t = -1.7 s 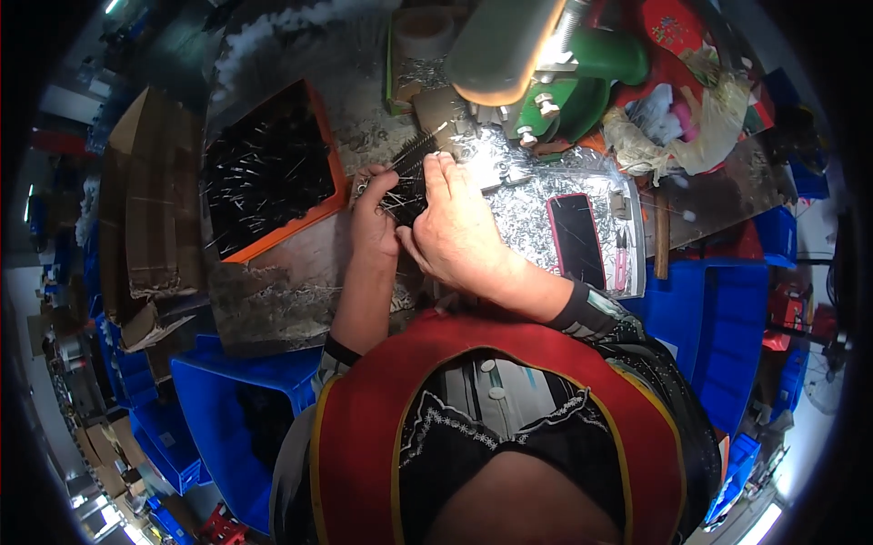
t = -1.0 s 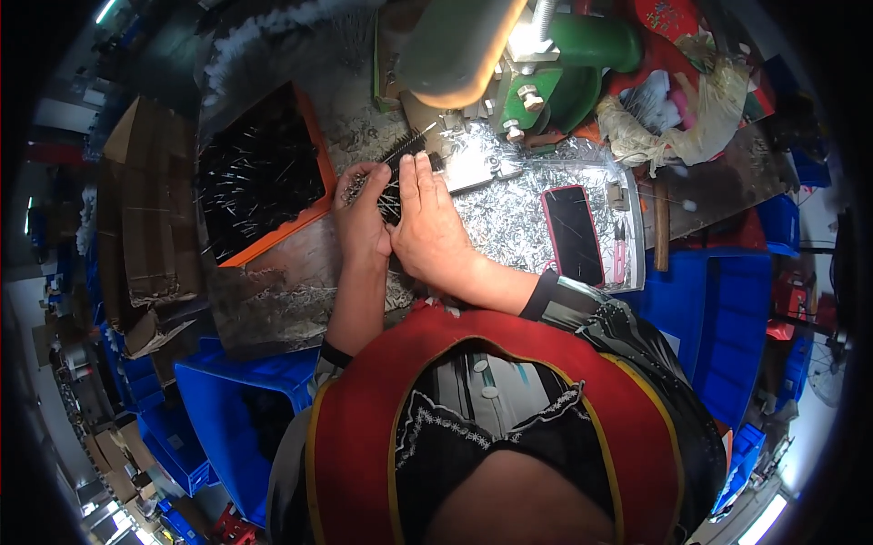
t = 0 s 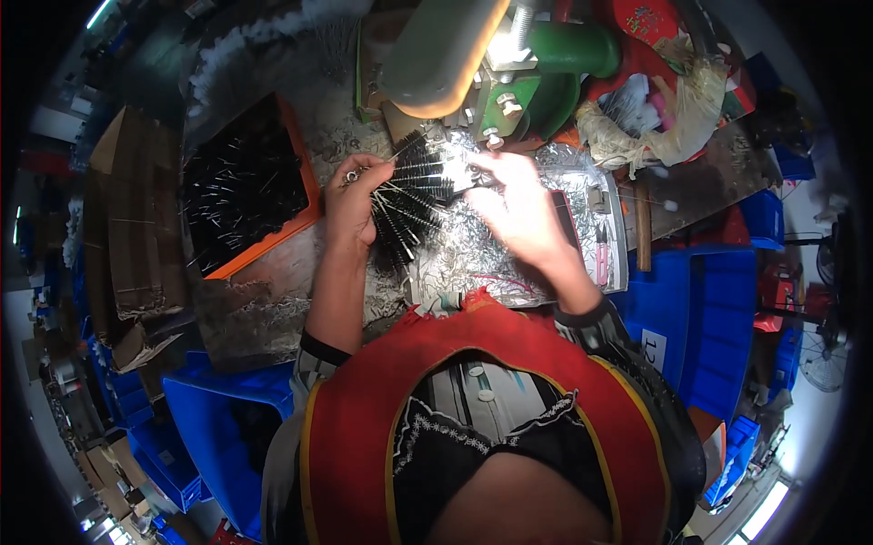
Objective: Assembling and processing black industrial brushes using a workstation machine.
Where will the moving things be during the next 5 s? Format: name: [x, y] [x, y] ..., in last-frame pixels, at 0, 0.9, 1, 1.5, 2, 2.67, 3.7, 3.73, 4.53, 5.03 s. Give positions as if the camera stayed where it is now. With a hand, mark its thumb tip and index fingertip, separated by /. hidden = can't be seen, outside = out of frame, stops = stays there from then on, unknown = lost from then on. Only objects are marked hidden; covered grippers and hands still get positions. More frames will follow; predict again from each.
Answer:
bunch of black wire-stem brushes: [405, 195] [409, 180] [408, 180] [404, 181] [407, 178] [407, 168] [404, 161] [402, 165] [415, 181] [413, 172]
red press handwheel with cloth-wrapped handle: [655, 125] [669, 106] [670, 106] [663, 108] [656, 120] [657, 118] [663, 102] [663, 102] [660, 105] [660, 111]
left hand: [386, 167]/[376, 162] [395, 152]/[387, 144] [397, 151]/[388, 143] [397, 149]/[387, 141] [396, 146]/[386, 139] [399, 135]/[388, 127] [385, 127]/[371, 120] [382, 129]/[367, 123] [416, 145]/[406, 134] [398, 147]/[390, 134]
right hand: [470, 193]/[481, 179] [673, 64]/[675, 87] [674, 64]/[679, 87] [659, 96]/[657, 109] [633, 117]/[633, 118] [633, 118]/[631, 130] [641, 113]/[641, 107] [646, 110]/[646, 106] [633, 122]/[636, 125] [633, 119]/[635, 122]

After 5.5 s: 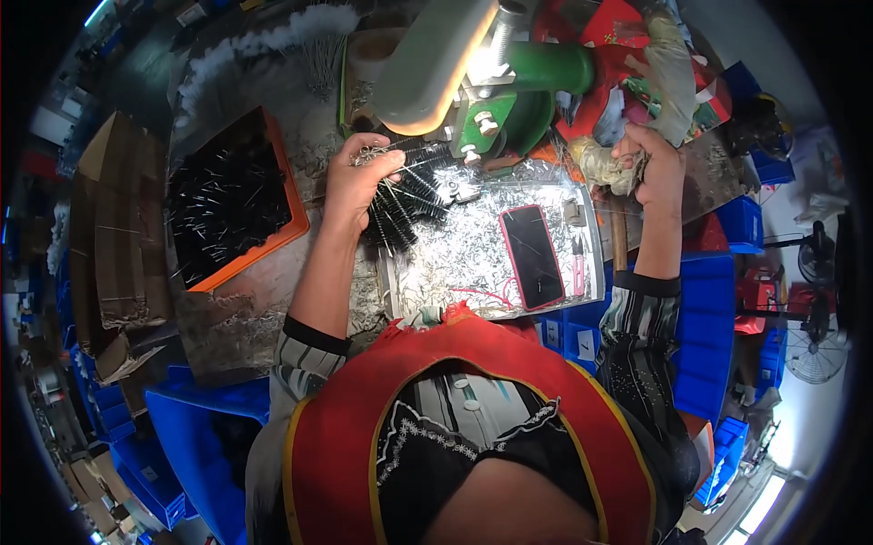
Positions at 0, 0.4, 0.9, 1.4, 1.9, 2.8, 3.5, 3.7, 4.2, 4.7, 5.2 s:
bunch of black wire-stem brushes: [402, 189] [405, 186] [405, 192] [406, 188] [401, 182] [393, 190] [392, 182] [393, 182] [380, 179] [385, 180] [390, 182]
red press handwheel with cloth-wrapped handle: [641, 116] [641, 114] [639, 122] [646, 117] [637, 134] [638, 117] [641, 123] [641, 121] [633, 121] [637, 138] [640, 124]
left hand: [400, 153]/[389, 143] [393, 151]/[379, 147] [389, 159]/[374, 156] [397, 152]/[382, 146] [396, 149]/[383, 142] [378, 163]/[362, 149] [383, 156]/[369, 144] [383, 156]/[368, 144] [366, 152]/[352, 144] [380, 149]/[366, 139] [385, 154]/[369, 144]
right hand: [633, 119]/[639, 143] [635, 119]/[639, 140] [623, 134]/[622, 143] [648, 95]/[651, 114] [618, 135]/[618, 148] [642, 101]/[641, 114] [646, 96]/[649, 117] [643, 96]/[647, 116] [632, 118]/[634, 138] [615, 135]/[609, 142] [636, 113]/[635, 133]

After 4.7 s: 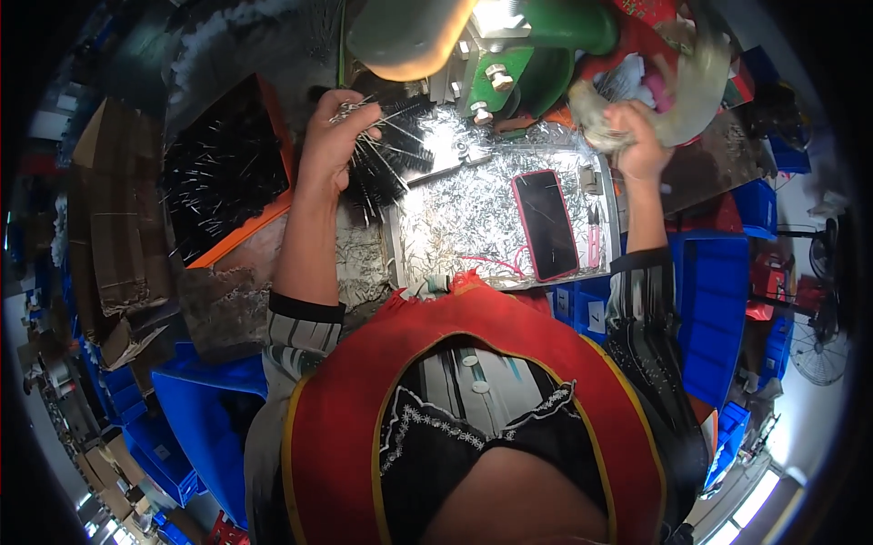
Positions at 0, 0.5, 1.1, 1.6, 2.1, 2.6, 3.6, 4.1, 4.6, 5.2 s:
bunch of black wire-stem brushes: [386, 143] [391, 145] [396, 142] [399, 132] [401, 142] [406, 141] [389, 133] [397, 129] [369, 118] [375, 120]
red press handwheel with cloth-wrapped handle: [657, 104] [661, 89] [659, 85] [666, 88] [657, 94] [656, 104] [653, 78] [658, 94] [659, 82] [663, 86]
left hand: [380, 111]/[364, 102] [384, 116]/[367, 106] [386, 107]/[365, 98] [388, 103]/[366, 92] [391, 110]/[369, 95] [386, 119]/[367, 98] [379, 114]/[357, 96] [377, 107]/[353, 93] [353, 102]/[332, 95] [356, 101]/[335, 95]
right hand: [634, 99]/[627, 106] [656, 78]/[655, 98] [654, 85]/[652, 94] [666, 63]/[665, 78] [643, 97]/[638, 102] [630, 102]/[627, 101] [650, 86]/[648, 95] [643, 95]/[638, 107] [658, 78]/[665, 107] [663, 74]/[659, 89]

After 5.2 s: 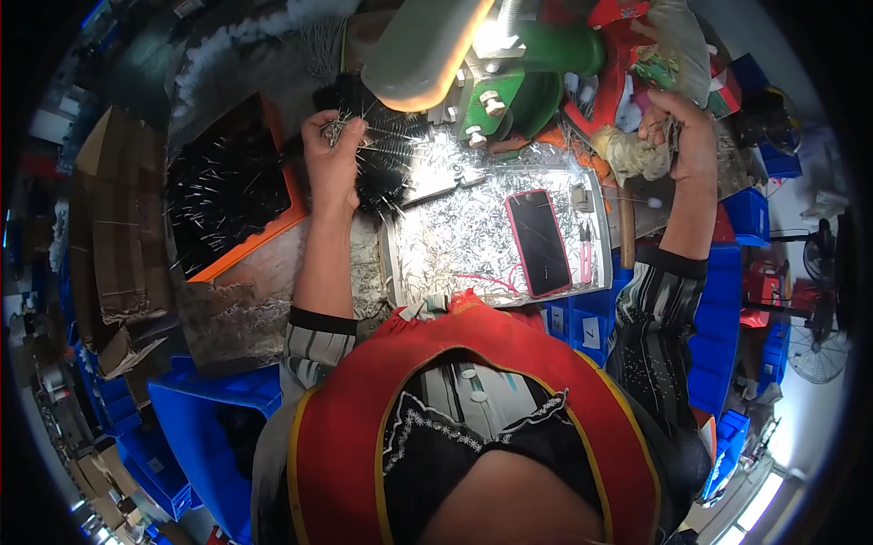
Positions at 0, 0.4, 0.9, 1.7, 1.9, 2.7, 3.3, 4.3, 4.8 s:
bunch of black wire-stem brushes: [375, 140] [388, 150] [401, 154] [398, 155] [397, 156] [386, 156] [388, 155] [348, 259] [344, 252]
red press handwheel with cloth-wrapped handle: [652, 105] [648, 117] [657, 114] [655, 108] [656, 109] [657, 111] [652, 114] [607, 124] [607, 124]
left hand: [358, 122]/[337, 115] [382, 136]/[356, 134] [387, 130]/[359, 136] [389, 131]/[353, 130] [387, 127]/[352, 130] [365, 121]/[345, 130] [366, 115]/[347, 125] [353, 190]/[351, 178] [327, 190]/[316, 160]
right hand: [652, 93]/[649, 108] [627, 119]/[622, 122] [650, 92]/[651, 106] [642, 106]/[643, 128] [644, 100]/[647, 125] [643, 98]/[648, 124] [633, 111]/[632, 117] [359, 204]/[348, 186] [347, 184]/[356, 160]

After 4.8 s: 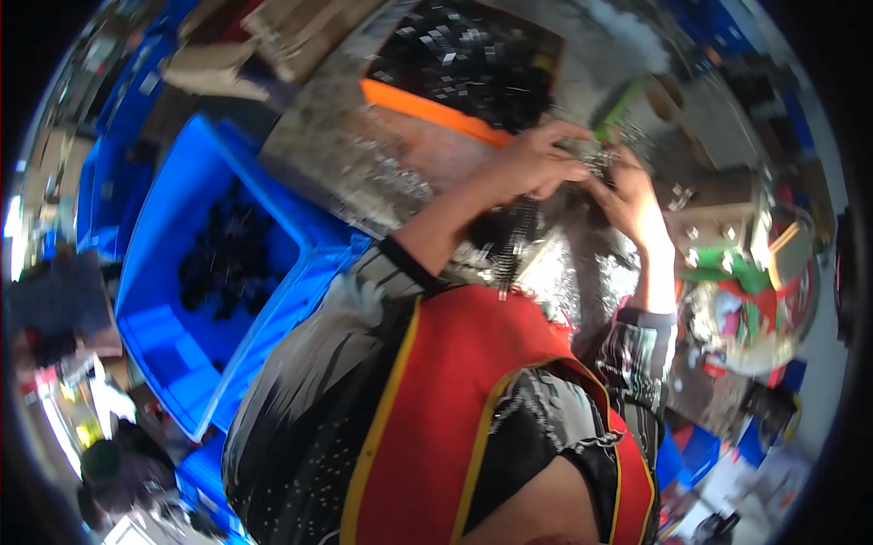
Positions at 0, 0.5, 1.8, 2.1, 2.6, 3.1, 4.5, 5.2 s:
bunch of black wire-stem brushes: [525, 211] [496, 209] [557, 170] [559, 171] [544, 170] [570, 175] [567, 188] [527, 205]
orange box of black brushes: [467, 68] [467, 68] [467, 68] [467, 68] [467, 68] [467, 68] [467, 68] [444, 80]
single black wire-stem brush: hidden hidden hidden hidden [544, 194] [516, 199] hidden hidden
left hand: [580, 169]/[582, 140] [532, 142]/[524, 139] [519, 154]/[518, 138] [537, 170]/[537, 153] [536, 200]/[536, 191] [505, 191]/[500, 187] outside [433, 36]/[456, 33]
right hand: [582, 177]/[596, 170] [480, 54]/[436, 21] [592, 154]/[568, 142] [598, 161]/[576, 149] [587, 157]/[570, 146] [618, 165]/[595, 158] [594, 162]/[585, 166] [548, 168]/[534, 180]

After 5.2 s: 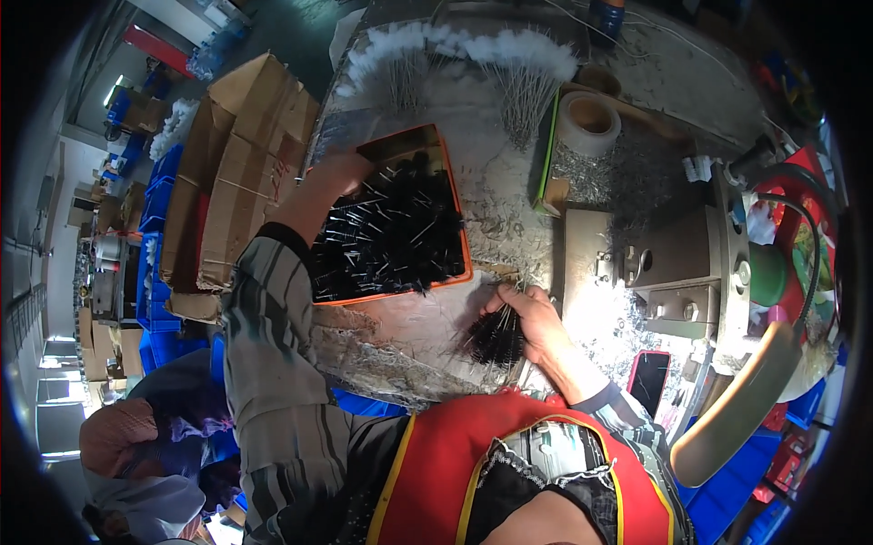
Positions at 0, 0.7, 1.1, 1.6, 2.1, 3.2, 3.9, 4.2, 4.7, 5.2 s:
bunch of black wire-stem brushes: [496, 331] [417, 328] [404, 312] [441, 310] [499, 318] [511, 324] [512, 280] [504, 278] [525, 292] [535, 282]
orange box of black brushes: [389, 221] [385, 225] [375, 214] [370, 223] [371, 230] stops
small handful of black looped brushes: hidden hidden [292, 159] [312, 104] [467, 238] [400, 256] [419, 259] [490, 288] [508, 281] [507, 265]
left hand: [356, 185]/[376, 164] [338, 194]/[354, 171] [306, 149]/[329, 120] [341, 109]/[343, 66] [484, 253]/[471, 226] [422, 268]/[401, 239] [436, 271]/[418, 239] [506, 299]/[486, 247] [513, 283]/[505, 246] [515, 275]/[510, 252]
right hand: [504, 282]/[495, 303] [394, 310]/[397, 308] [382, 291]/[388, 289] [427, 270]/[434, 285] [510, 286]/[510, 284] [501, 284]/[506, 280] [529, 242]/[523, 243] [507, 253]/[494, 250] [525, 263]/[509, 261] [552, 256]/[540, 275]

